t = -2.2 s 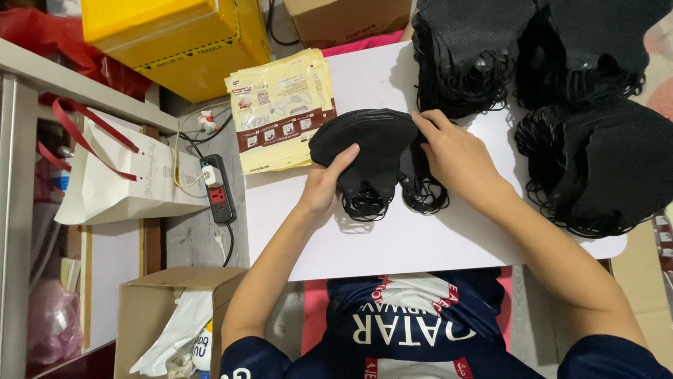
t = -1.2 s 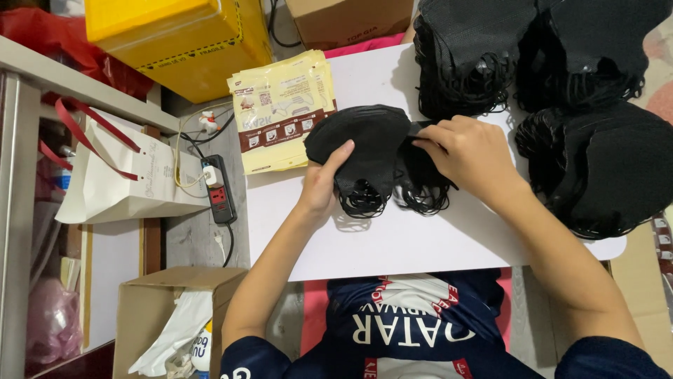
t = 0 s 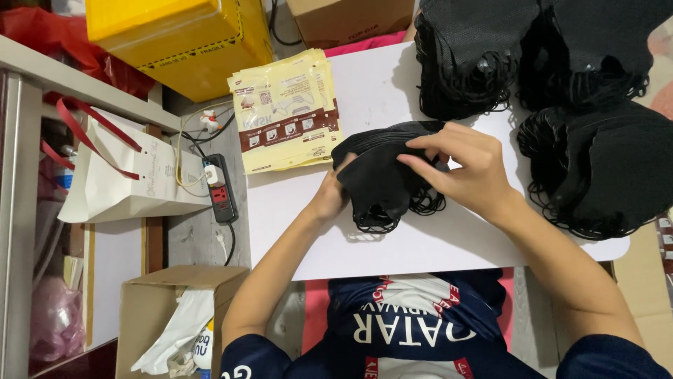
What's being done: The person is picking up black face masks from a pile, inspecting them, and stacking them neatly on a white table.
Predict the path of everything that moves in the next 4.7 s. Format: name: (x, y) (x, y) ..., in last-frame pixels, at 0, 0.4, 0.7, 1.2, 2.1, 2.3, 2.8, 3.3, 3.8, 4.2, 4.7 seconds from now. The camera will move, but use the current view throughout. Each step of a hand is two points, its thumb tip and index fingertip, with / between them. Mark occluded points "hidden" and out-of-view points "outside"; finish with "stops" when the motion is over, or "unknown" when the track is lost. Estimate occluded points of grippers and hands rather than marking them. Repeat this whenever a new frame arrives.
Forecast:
stack of black face masks: (379, 171) (383, 171) (378, 162) (381, 162) (360, 154) (349, 145) (354, 150) (358, 154) (354, 150) (352, 148) (339, 138)
black face mask: hidden hidden hidden hidden (416, 163) (416, 163) (416, 163) (416, 163) (416, 163) (420, 160) (433, 154)
left hand: (333, 163)/(376, 147) (375, 169)/(378, 148) (359, 153)/(364, 139) (373, 173)/(370, 149) (344, 122)/(369, 116) (337, 124)/(367, 121) (337, 120)/(359, 111) (341, 137)/(361, 128) (339, 122)/(360, 111) (333, 121)/(355, 110) (321, 129)/(327, 100)
right hand: (404, 152)/(407, 145) (406, 150)/(414, 127) (394, 163)/(397, 146) (392, 157)/(398, 153) (420, 125)/(409, 138) (418, 128)/(414, 121) (429, 149)/(415, 123) (429, 152)/(415, 120) (427, 147)/(418, 130) (423, 136)/(423, 136) (462, 132)/(467, 136)

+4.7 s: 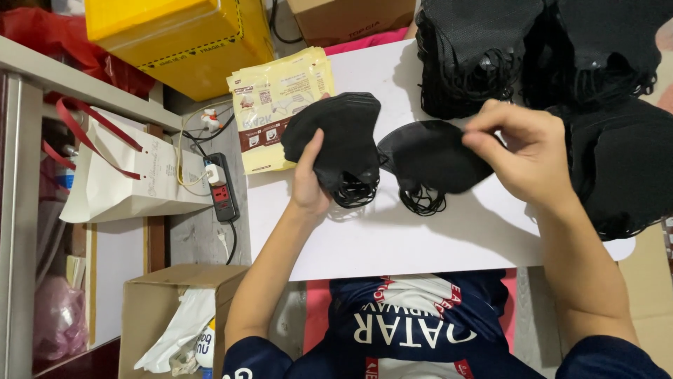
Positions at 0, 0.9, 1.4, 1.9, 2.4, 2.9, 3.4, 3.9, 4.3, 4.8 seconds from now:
stack of black face masks: (339, 139) (380, 177) (384, 175) (373, 217) (370, 220) (371, 221) (387, 191) (402, 178) (403, 175) (382, 151)
black face mask: (434, 157) (381, 185) hidden hidden hidden hidden hidden hidden hidden hidden
left hand: (320, 130)/(327, 100) (344, 171)/(379, 155) (366, 179)/(365, 163) (371, 227)/(358, 198) (360, 221)/(356, 208) (345, 228)/(359, 208) (397, 228)/(401, 153) (414, 211)/(416, 140) (415, 172)/(415, 147) (388, 154)/(383, 126)
right hand: (465, 133)/(470, 137) (396, 150)/(415, 145) (394, 181)/(401, 164) (370, 237)/(365, 200) (373, 238)/(362, 192) (378, 231)/(369, 204) (404, 192)/(402, 171) (418, 172)/(430, 147) (417, 166)/(425, 140) (404, 161)/(401, 148)

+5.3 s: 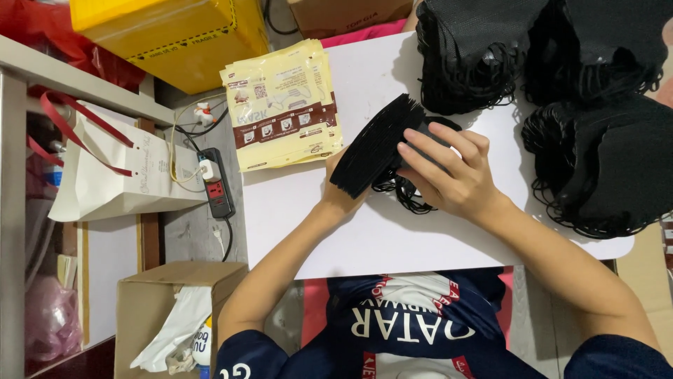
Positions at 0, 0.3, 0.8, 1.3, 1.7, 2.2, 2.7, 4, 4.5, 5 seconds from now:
stack of black face masks: (376, 147) (375, 147) (377, 148) (380, 149) (380, 149) (380, 152) (385, 156) stops
left hand: (387, 158)/(383, 129) (388, 159)/(384, 129) (389, 156)/(385, 124) (393, 153)/(386, 121) (393, 157)/(386, 124) (395, 156)/(388, 123) (397, 159)/(390, 122) (400, 174)/(385, 128) stops
right hand: (399, 165)/(396, 150) (398, 168)/(394, 150) (402, 168)/(397, 156) (408, 167)/(398, 152) (407, 166)/(399, 155) (406, 168)/(404, 171) (397, 186)/(398, 162) (391, 190)/(401, 177) (396, 190)/(398, 178) (394, 204)/(394, 165)

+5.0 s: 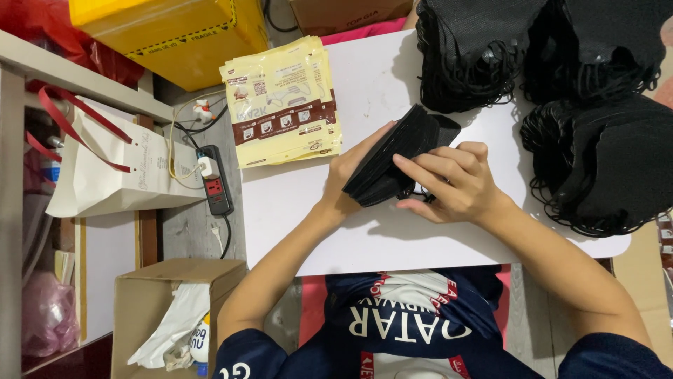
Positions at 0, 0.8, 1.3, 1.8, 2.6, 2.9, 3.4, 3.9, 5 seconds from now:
stack of black face masks: (389, 156) (389, 157) (389, 158) (394, 159) (393, 160) (388, 170) (401, 172) (366, 138) (360, 134)
left hand: (404, 172)/(391, 124) (401, 168)/(389, 124) (400, 168)/(390, 123) (399, 161)/(396, 122) (398, 161)/(395, 124) (375, 180)/(383, 163) (399, 193)/(408, 142) (347, 139)/(350, 120) (336, 139)/(341, 120)
right hand: (395, 201)/(395, 161) (405, 208)/(397, 168) (408, 205)/(401, 170) (410, 202)/(399, 162) (412, 203)/(398, 172) (391, 206)/(398, 171) (407, 168)/(435, 103) (423, 145)/(414, 126) (429, 152)/(422, 125)

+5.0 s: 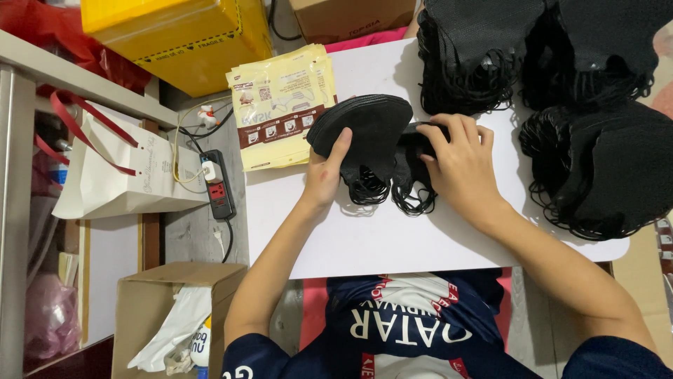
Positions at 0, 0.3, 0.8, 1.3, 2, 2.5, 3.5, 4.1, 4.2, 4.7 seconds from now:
stack of black face masks: (362, 137) (359, 135) (353, 130) (380, 152) (389, 171) (390, 184) (369, 205) (369, 207) (368, 208) (380, 225)
black face mask: (414, 158) (418, 158) (436, 169) (384, 173) (389, 179) hidden hidden hidden hidden hidden
left hand: (339, 142)/(343, 123) (339, 138)/(340, 122) (331, 131)/(332, 120) (384, 134)/(381, 111) (386, 186)/(382, 138) (375, 192)/(370, 168) (352, 208)/(359, 191) (355, 210)/(355, 186) (352, 209)/(355, 191) (383, 239)/(376, 212)
right hand: (429, 155)/(422, 129) (427, 144)/(423, 138) (455, 137)/(458, 159) (415, 169)/(414, 164) (419, 143)/(415, 139) (407, 181)/(407, 166) (366, 222)/(363, 167) (368, 221)/(368, 167) (369, 219)/(366, 170) (376, 245)/(373, 211)

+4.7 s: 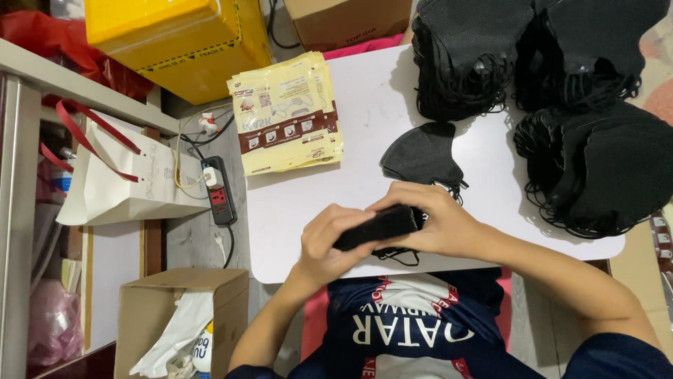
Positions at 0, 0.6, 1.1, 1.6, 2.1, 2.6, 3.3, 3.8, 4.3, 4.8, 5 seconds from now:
stack of black face masks: (379, 227) (386, 206) (402, 201) (407, 202) (402, 203) (384, 217) (373, 224) (384, 221) (395, 222) (403, 226) (409, 227)
yellow mask packaging bag: (285, 116) (285, 116) (285, 116) (285, 116) (283, 118) (281, 119) (327, 137) (336, 135) (346, 134) (350, 150) (355, 157)
left hand: (381, 241)/(374, 215) (371, 191)/(368, 180) (318, 162)/(328, 150) (297, 156)/(302, 144) (289, 165)/(302, 143) (293, 164)/(303, 151) (326, 186)/(342, 173) (346, 194)/(356, 181) (327, 211)/(302, 218) (368, 211)/(347, 181) (375, 213)/(359, 186)
right hand: (374, 247)/(371, 214) (380, 215)/(385, 205) (405, 203)/(408, 200) (409, 207)/(410, 203) (404, 207)/(404, 203) (381, 224)/(373, 203) (365, 230)/(352, 190) (368, 214)/(366, 179) (386, 205)/(386, 171) (389, 215)/(387, 178) (395, 207)/(397, 175)

